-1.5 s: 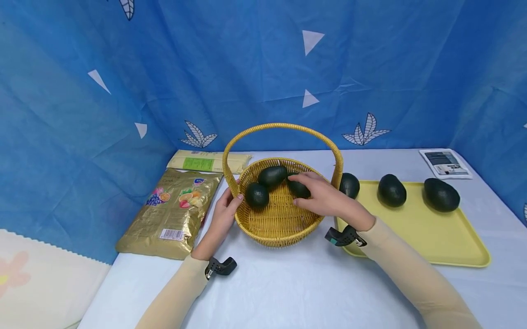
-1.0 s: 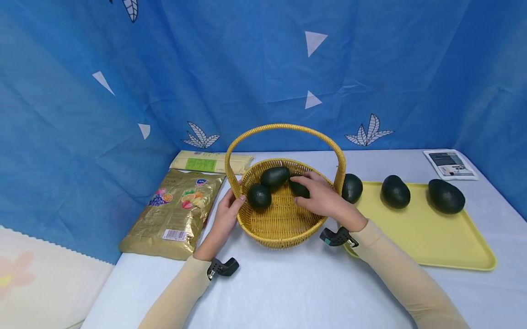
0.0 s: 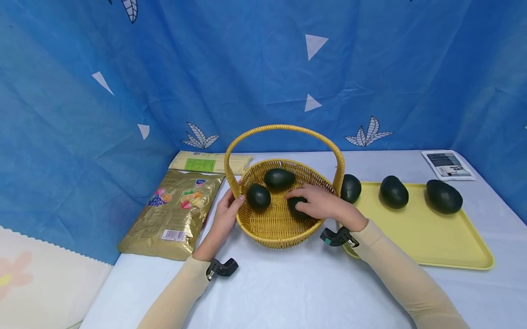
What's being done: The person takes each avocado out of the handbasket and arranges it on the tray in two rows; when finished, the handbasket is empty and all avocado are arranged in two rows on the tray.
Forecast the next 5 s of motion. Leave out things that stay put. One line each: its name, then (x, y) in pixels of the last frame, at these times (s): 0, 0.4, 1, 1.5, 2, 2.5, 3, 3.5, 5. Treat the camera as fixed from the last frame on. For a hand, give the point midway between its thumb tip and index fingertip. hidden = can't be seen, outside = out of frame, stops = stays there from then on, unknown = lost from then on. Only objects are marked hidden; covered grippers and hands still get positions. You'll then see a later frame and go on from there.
dark green avocado: (299, 205) (299, 205) (298, 204) (296, 203) (319, 207) (354, 217) (360, 228) (359, 232) (361, 236)
right hand: (292, 202) (292, 205) (289, 204) (289, 200) (317, 205) (352, 213) (354, 223) (352, 228) (359, 216)

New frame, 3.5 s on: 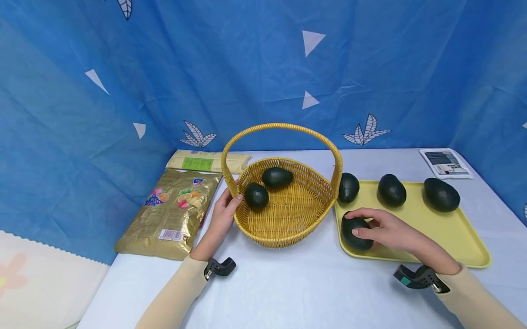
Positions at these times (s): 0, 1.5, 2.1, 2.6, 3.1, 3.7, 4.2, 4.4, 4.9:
right hand: (350, 227) (357, 214) (353, 204) (331, 195) (329, 202) (284, 193) (253, 188) (248, 190) (245, 195)

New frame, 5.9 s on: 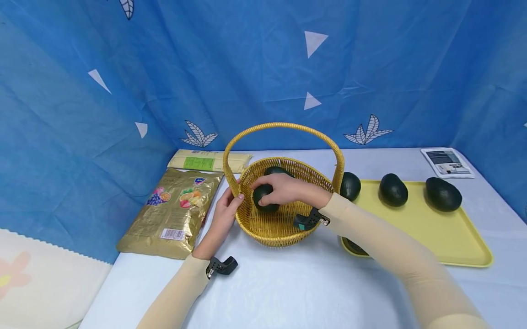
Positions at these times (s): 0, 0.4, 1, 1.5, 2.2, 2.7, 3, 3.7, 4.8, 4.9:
dark green avocado: (266, 198) (282, 203) (319, 209) (360, 218) (406, 227) (411, 236) stops
right hand: (253, 196) (271, 200) (312, 206) (356, 212) (405, 219) (407, 229) stops

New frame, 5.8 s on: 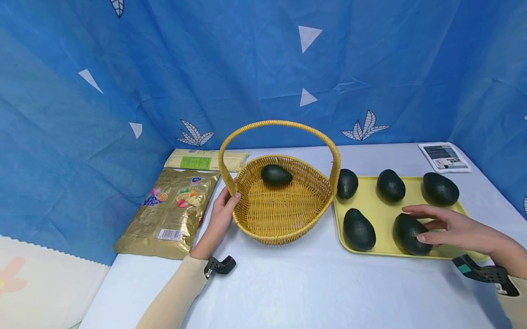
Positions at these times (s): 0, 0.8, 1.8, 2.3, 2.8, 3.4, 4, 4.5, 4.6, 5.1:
dark green avocado: (276, 175) (276, 175) (276, 175) (275, 175) (274, 178) (273, 185) (272, 186) (272, 186) (273, 186) (272, 194)
right hand: (412, 224) (406, 203) (276, 192) (265, 175) (269, 180) (262, 185) (260, 186) (260, 186) (260, 186) (260, 194)

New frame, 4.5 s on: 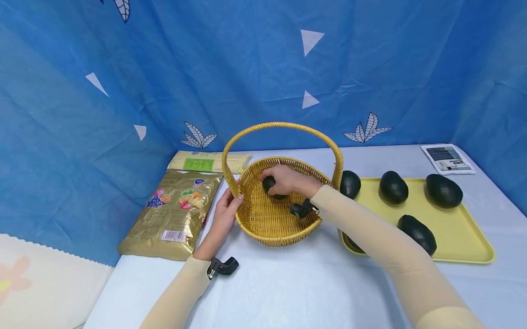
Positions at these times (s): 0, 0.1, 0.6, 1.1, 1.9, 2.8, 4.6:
dark green avocado: (275, 187) (275, 187) (274, 195) (289, 204) (366, 212) (458, 218) (471, 237)
right hand: (263, 187) (263, 187) (263, 196) (277, 206) (362, 209) (454, 212) (477, 225)

